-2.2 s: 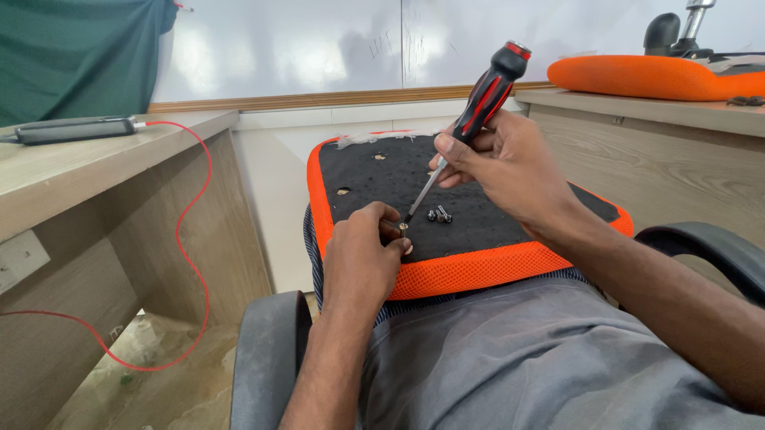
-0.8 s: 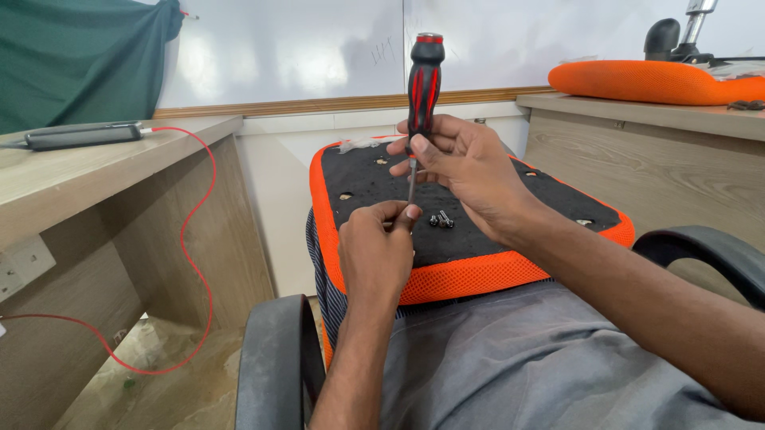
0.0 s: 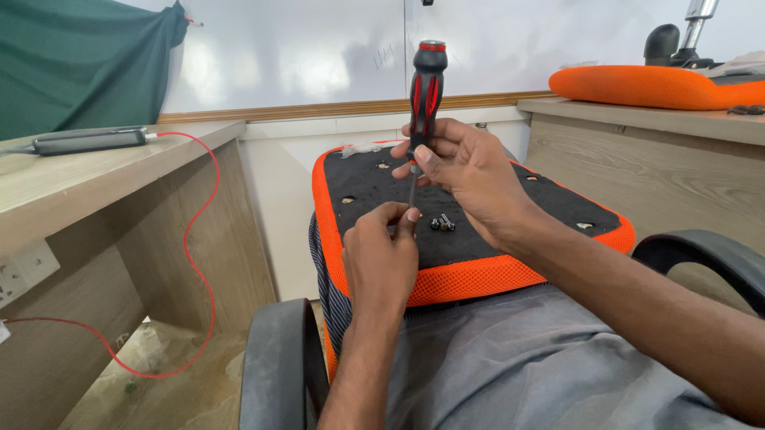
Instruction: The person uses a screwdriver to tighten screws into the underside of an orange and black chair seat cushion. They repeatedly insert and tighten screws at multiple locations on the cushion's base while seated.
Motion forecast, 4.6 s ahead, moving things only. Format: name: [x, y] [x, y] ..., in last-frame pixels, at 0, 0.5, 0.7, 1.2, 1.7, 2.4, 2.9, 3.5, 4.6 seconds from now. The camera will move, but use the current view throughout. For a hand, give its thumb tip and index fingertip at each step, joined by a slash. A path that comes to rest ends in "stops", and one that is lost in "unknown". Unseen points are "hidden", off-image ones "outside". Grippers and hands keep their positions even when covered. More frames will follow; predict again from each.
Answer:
red and black screwdriver: [423, 123] [422, 124] [423, 124] [412, 125] [407, 125] [433, 124] [430, 124] [426, 125] [415, 126]
right hand: [416, 151]/[403, 133] [412, 152]/[405, 141] [405, 154]/[409, 153] [412, 154]/[398, 146] [410, 154]/[400, 145] [425, 146]/[399, 132] [410, 154]/[406, 148] [414, 146]/[421, 143] [421, 145]/[401, 142]

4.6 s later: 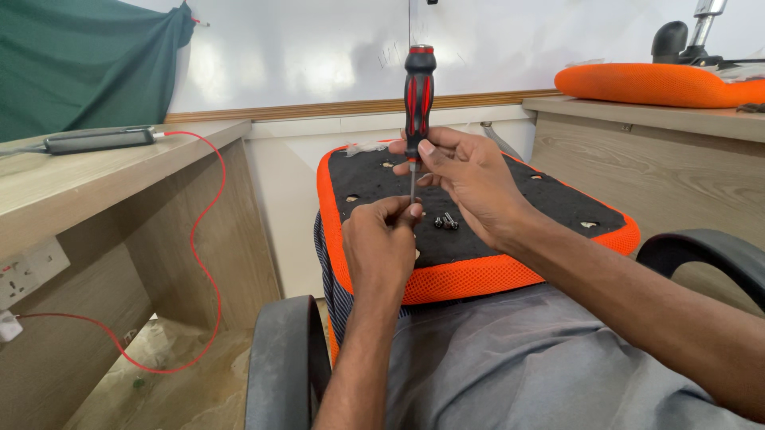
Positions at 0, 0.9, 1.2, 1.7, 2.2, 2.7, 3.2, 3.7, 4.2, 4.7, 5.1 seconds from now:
red and black screwdriver: [417, 124] [409, 128] [404, 129] [412, 129] [432, 129] [437, 128] [424, 129] [421, 131] [424, 131] [418, 130] [431, 131]
right hand: [423, 143]/[403, 140] [407, 159]/[401, 144] [416, 154]/[398, 148] [422, 156]/[409, 150] [424, 156]/[423, 144] [426, 151]/[419, 144] [425, 150]/[409, 142] [421, 154]/[402, 146] [419, 154]/[402, 147] [416, 156]/[408, 153] [428, 146]/[405, 148]

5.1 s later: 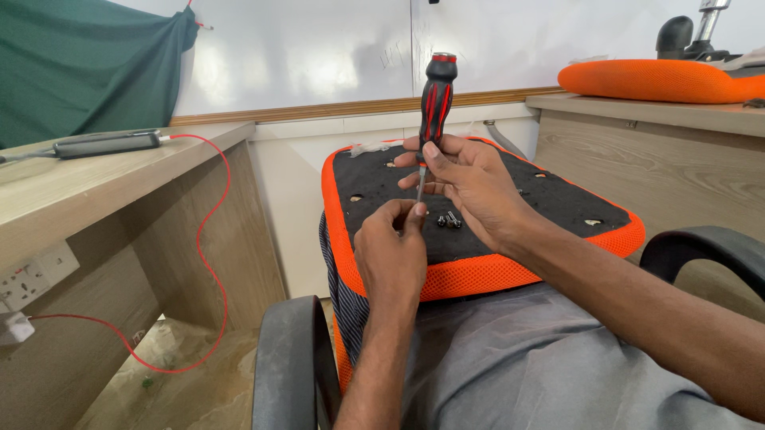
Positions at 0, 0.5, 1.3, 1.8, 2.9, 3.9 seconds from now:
red and black screwdriver: [432, 130] [426, 129] [424, 130] [425, 131] [414, 134] [438, 135]
right hand: [429, 146]/[406, 148] [430, 148]/[405, 151] [422, 151]/[407, 152] [421, 151]/[408, 150] [417, 157]/[406, 153] [414, 153]/[401, 150]

